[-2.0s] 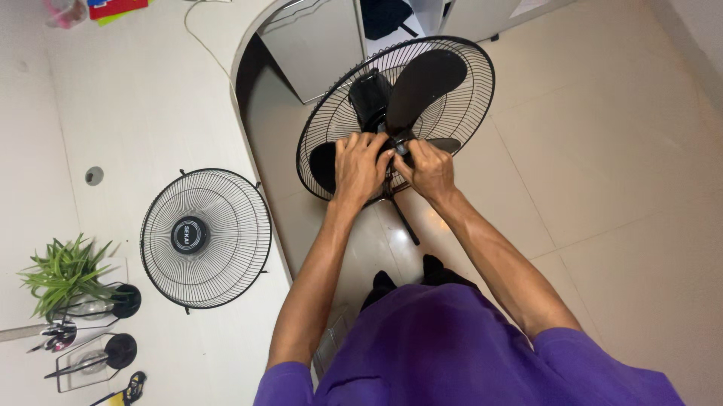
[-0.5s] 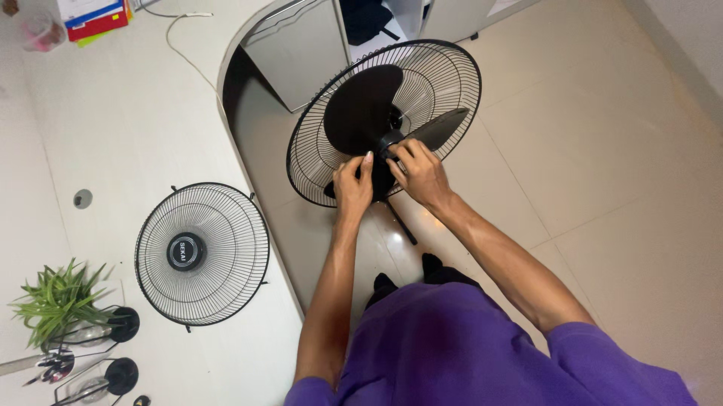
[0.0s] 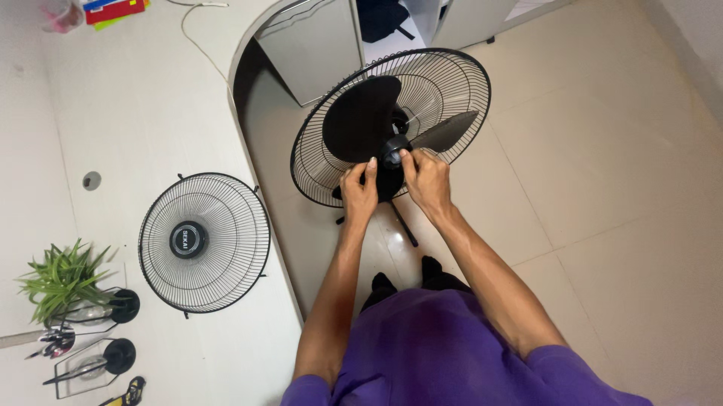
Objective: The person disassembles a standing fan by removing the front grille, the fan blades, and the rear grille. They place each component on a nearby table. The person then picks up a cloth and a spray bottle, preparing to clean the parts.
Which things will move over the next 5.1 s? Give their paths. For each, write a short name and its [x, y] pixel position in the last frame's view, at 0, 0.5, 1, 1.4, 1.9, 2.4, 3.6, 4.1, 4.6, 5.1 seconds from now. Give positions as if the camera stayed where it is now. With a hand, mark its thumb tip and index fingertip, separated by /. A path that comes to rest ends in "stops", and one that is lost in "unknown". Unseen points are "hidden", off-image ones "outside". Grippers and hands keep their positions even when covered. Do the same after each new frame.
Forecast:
right hand: [403, 153]/[411, 165] [399, 171]/[398, 159] [393, 160]/[406, 161] [402, 159]/[410, 167] [395, 169]/[397, 160] [403, 155]/[410, 168] [401, 156]/[409, 168] [394, 168]/[393, 156] [394, 156]/[407, 169] [390, 172]/[390, 160]

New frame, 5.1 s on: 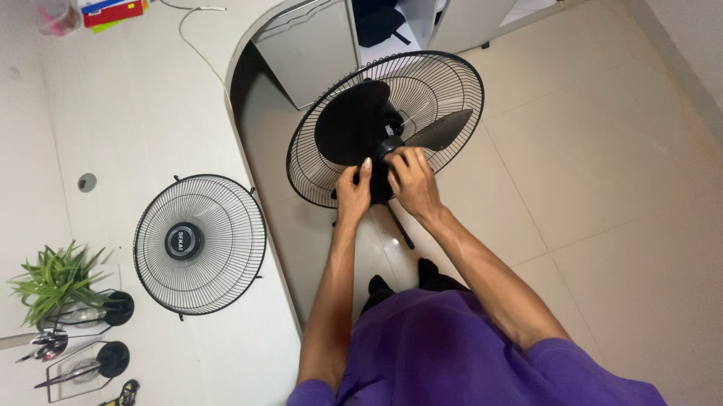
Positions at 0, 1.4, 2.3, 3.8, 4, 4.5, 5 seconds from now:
translucent white blade cap: [392, 157] [392, 159] [389, 158] [390, 161] [396, 165] [397, 203] [363, 267]
left hand: [369, 161]/[368, 165] [366, 164]/[367, 165] [365, 162]/[367, 165] [365, 162]/[366, 164] [363, 164]/[364, 166] [384, 217]/[374, 194] [370, 272]/[361, 256]
right hand: [389, 170]/[389, 158] [389, 159]/[402, 165] [385, 161]/[397, 158] [388, 167]/[398, 164] [395, 172]/[404, 164] [401, 215]/[402, 188] [372, 280]/[364, 260]

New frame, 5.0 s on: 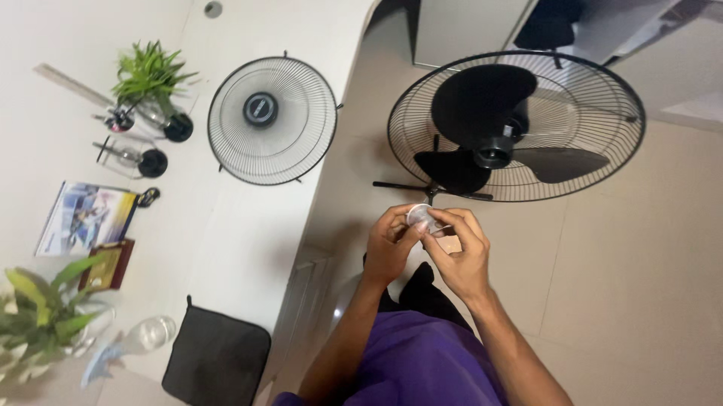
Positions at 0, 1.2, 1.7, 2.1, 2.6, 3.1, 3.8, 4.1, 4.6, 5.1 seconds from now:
translucent white blade cap: [420, 218] [252, 256] [226, 227] [216, 196] [233, 193] [233, 197] [232, 185] stops
left hand: [422, 226]/[421, 208] [194, 284]/[192, 273] [168, 249]/[162, 237] [182, 207]/[167, 200] [215, 201]/[201, 196] [209, 196]/[193, 191] [213, 194]/[195, 189] [216, 212]/[202, 210] [226, 207]/[225, 203] [272, 225]/[276, 231]
right hand: [424, 232]/[430, 210] [200, 287]/[193, 270] [177, 242]/[170, 226] [176, 201]/[169, 189] [201, 192]/[193, 183] [217, 180]/[203, 168] [229, 172]/[221, 157] [241, 177]/[243, 167] [276, 199]/[278, 195] [320, 227]/[321, 226]

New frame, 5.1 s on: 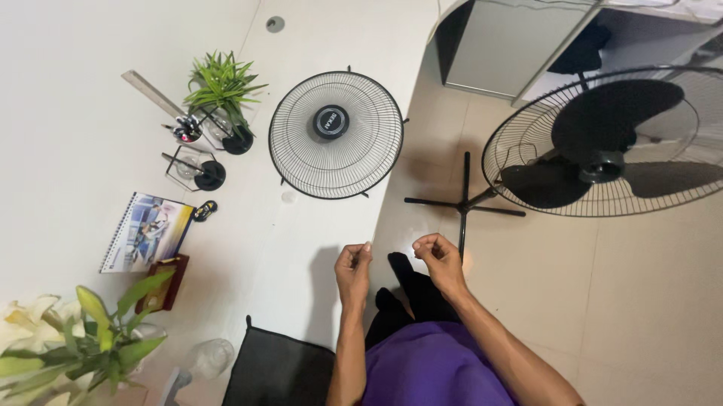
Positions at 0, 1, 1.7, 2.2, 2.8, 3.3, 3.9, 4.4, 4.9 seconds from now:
black three-blade fan propeller: [601, 168] [601, 168] [601, 168] [598, 150] [603, 149] [600, 152] [595, 162] [599, 212] [521, 249]
left hand: [369, 245]/[371, 251] [521, 237]/[515, 240] [594, 201]/[576, 180] [628, 162]/[603, 133] [639, 153]/[622, 134] [637, 153]/[625, 139] [634, 162]/[624, 149] [633, 220]/[621, 207] [537, 269]/[534, 255]
right hand: [417, 246]/[416, 246] [565, 252]/[561, 252] [643, 221]/[646, 213] [627, 166]/[634, 163] [646, 160]/[652, 155] [644, 163]/[649, 159] [643, 176]/[647, 172] [664, 240]/[666, 227] [576, 289]/[565, 273]

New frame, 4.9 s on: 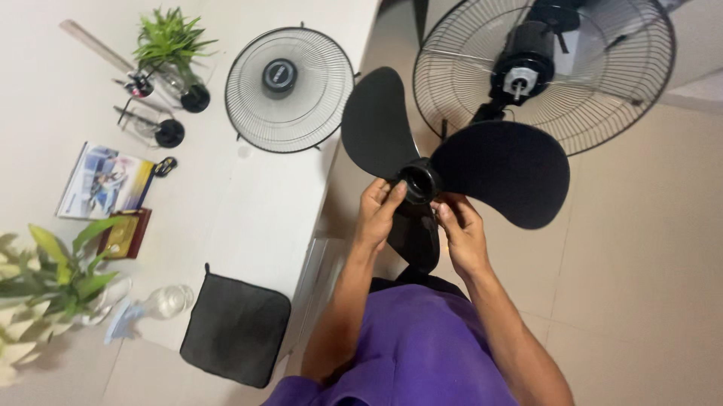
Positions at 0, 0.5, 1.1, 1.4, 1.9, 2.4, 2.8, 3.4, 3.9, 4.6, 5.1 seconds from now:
black three-blade fan propeller: [418, 183] [331, 233] [266, 245] [256, 233] [235, 234] [231, 211] [242, 209] [248, 213] [228, 217] [231, 205] [231, 205]
left hand: [402, 185]/[407, 176] [314, 242]/[324, 230] [194, 357]/[219, 304] [225, 322]/[224, 298] [215, 317]/[214, 304] [200, 276]/[205, 272] [213, 263]/[214, 262] [224, 266]/[210, 273] [249, 209]/[221, 207] [232, 153]/[225, 141] [232, 165]/[214, 154]
right hand: [442, 205]/[437, 193] [341, 249]/[341, 241] [279, 265]/[276, 258] [264, 250]/[258, 243] [288, 183]/[285, 164] [278, 169]/[275, 169] [284, 171]/[281, 170] [289, 167]/[290, 160] [269, 124]/[265, 92] [269, 131]/[267, 101] [270, 133]/[266, 100]

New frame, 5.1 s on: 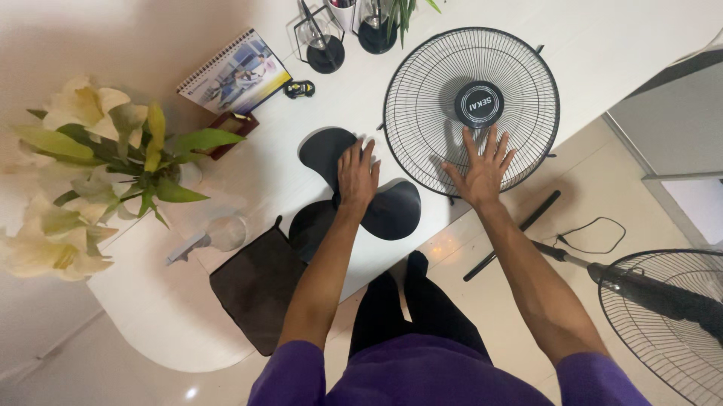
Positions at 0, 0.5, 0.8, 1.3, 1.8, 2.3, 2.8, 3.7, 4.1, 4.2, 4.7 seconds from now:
left hand: [378, 165]/[372, 143] [377, 209]/[359, 183] [375, 213]/[353, 186] [401, 234]/[387, 213] [450, 265]/[450, 256] [508, 297]/[508, 292] [574, 338]/[570, 331] outside outside outside outside
right hand: [441, 166]/[465, 129] [443, 169]/[467, 134] [445, 173]/[469, 138] [501, 225]/[501, 221] [525, 297]/[522, 296] [577, 335]/[561, 336] [627, 396]/[619, 391] outside outside outside outside

